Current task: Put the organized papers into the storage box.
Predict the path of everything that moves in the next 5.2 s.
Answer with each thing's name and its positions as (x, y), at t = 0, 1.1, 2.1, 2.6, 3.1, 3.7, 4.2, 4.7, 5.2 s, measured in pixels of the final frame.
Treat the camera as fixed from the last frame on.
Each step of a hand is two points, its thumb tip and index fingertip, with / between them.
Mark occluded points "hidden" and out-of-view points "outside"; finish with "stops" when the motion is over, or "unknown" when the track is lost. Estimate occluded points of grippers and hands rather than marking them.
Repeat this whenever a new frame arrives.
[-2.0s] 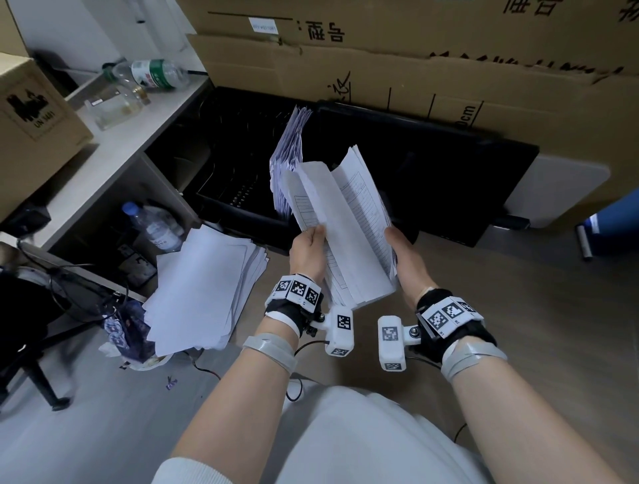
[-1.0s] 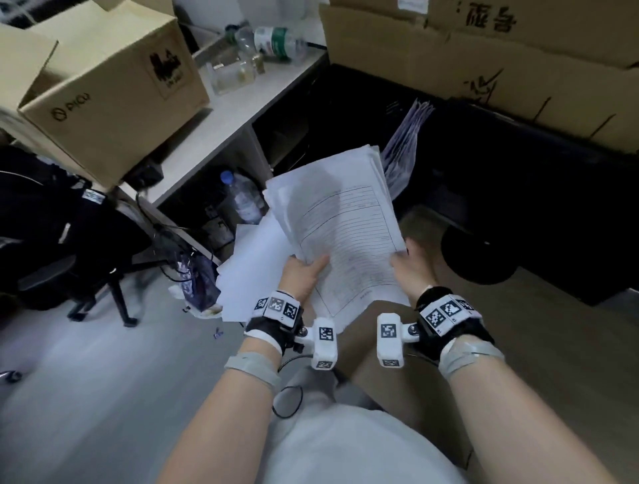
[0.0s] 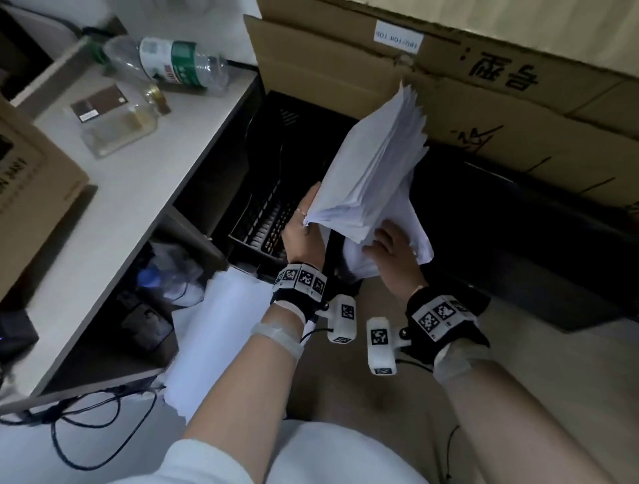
stack of printed forms: (371, 168) (350, 218) stops
stack of blank white sheets: (215, 334) (258, 336) (341, 370) (438, 293) (426, 329) (420, 321) (402, 313) (410, 314) (410, 319)
left hand: (312, 214)/(319, 200) (215, 358)/(180, 347) (307, 397)/(292, 383) (408, 371)/(400, 356) (414, 368)/(404, 344) (433, 306)/(395, 301) (404, 298)/(379, 296) (398, 351)/(381, 318) (396, 355)/(383, 343)
right hand: (364, 253)/(375, 233) (277, 344)/(292, 356) (374, 393)/(371, 381) (491, 384)/(486, 356) (473, 373)/(479, 365) (466, 354)/(472, 348) (448, 355)/(453, 340) (463, 356)/(466, 349) (444, 365)/(450, 360)

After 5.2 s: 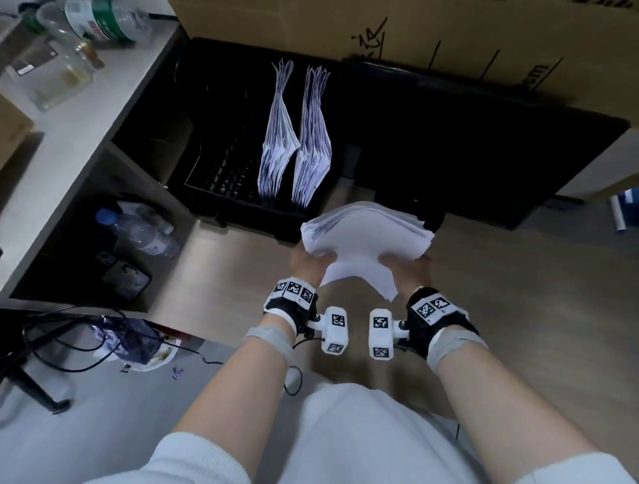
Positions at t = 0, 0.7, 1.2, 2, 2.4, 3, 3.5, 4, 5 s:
stack of blank white sheets: (365, 242) (373, 227) (360, 246) (296, 241) (270, 234) (307, 262) (371, 276) (396, 306) (307, 279)
left hand: (335, 254)/(325, 249) (332, 247)/(308, 212) (380, 260)/(373, 277) (282, 241)/(289, 262) (263, 234)/(268, 258) (285, 257)/(261, 282) (344, 283)/(325, 309) (372, 309)/(366, 334) (265, 301)/(235, 253)
right hand: (381, 258)/(387, 253) (398, 242)/(402, 247) (389, 301)/(380, 245) (326, 236)/(323, 231) (289, 243)/(286, 230) (349, 268)/(338, 265) (418, 285)/(402, 280) (448, 304)/(429, 293) (332, 288)/(340, 276)

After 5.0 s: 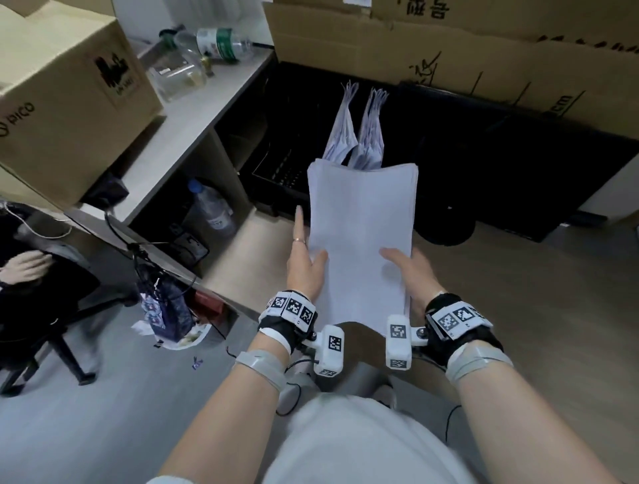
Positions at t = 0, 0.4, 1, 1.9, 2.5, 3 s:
stack of blank white sheets: (361, 242) (320, 218) (311, 238) (253, 119) (295, 70) (300, 104)
left hand: (323, 257)/(307, 213) (277, 232)/(277, 222) (277, 250)/(279, 236) (239, 161)/(241, 165) (271, 122)/(275, 125) (282, 141)/(285, 143)
right hand: (383, 248)/(388, 245) (341, 246)/(341, 235) (329, 252)/(332, 243) (295, 168)/(301, 160) (283, 98)/(292, 82) (288, 119)/(305, 113)

